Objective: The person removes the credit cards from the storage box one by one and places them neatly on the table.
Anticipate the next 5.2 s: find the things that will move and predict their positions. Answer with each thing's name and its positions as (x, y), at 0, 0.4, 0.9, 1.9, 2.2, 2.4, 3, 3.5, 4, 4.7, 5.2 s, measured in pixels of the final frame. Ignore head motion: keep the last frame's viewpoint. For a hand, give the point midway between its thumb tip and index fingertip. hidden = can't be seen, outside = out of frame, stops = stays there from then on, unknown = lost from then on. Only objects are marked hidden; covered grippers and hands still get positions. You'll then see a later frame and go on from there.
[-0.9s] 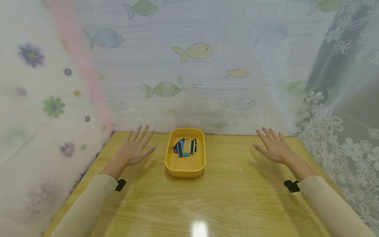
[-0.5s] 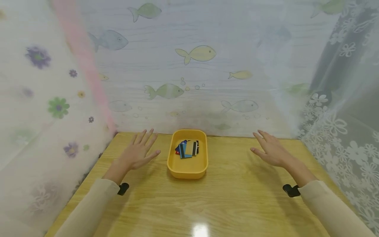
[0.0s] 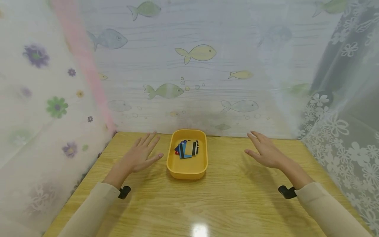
right hand: (245, 142) (239, 142) (232, 145) (212, 147) (205, 148) (201, 148) (194, 147) (189, 145) (187, 147) (185, 150) (185, 149)

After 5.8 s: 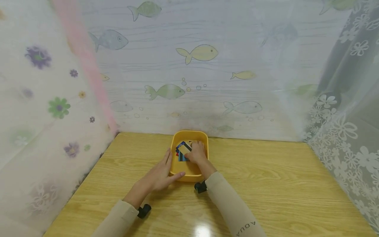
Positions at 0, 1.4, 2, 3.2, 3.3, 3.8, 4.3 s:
gold card with black stripe: (186, 149) (184, 148) (184, 145) (189, 143) (190, 143) (197, 145) (204, 144)
right hand: (186, 151) (185, 148) (185, 142) (192, 140) (193, 140) (199, 140) (207, 140)

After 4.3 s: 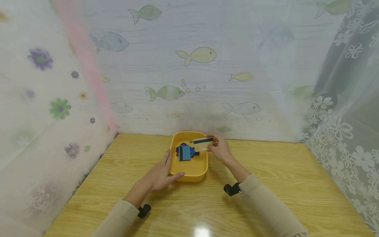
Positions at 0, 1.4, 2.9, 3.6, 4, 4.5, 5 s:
gold card with black stripe: (204, 144) (218, 143) (220, 145) stops
right hand: (206, 141) (221, 140) (222, 144) stops

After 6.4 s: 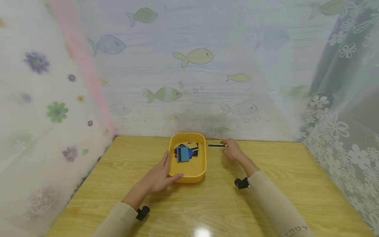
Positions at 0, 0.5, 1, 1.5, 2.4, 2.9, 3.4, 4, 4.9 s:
right hand: (221, 145) (214, 146) (200, 148) (188, 149) (179, 150) (179, 151) (180, 152) (183, 148) (181, 146)

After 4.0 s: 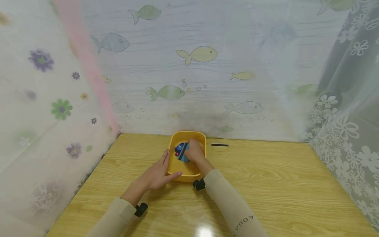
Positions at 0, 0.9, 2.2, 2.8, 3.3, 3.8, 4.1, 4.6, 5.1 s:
light blue card with black stripe: (185, 153) (184, 152) (191, 154) (193, 157) (194, 160) (199, 161) (201, 162) (203, 164) (213, 160)
right hand: (186, 147) (184, 145) (190, 146) (192, 149) (192, 152) (199, 152) (202, 154) (206, 158) (216, 153)

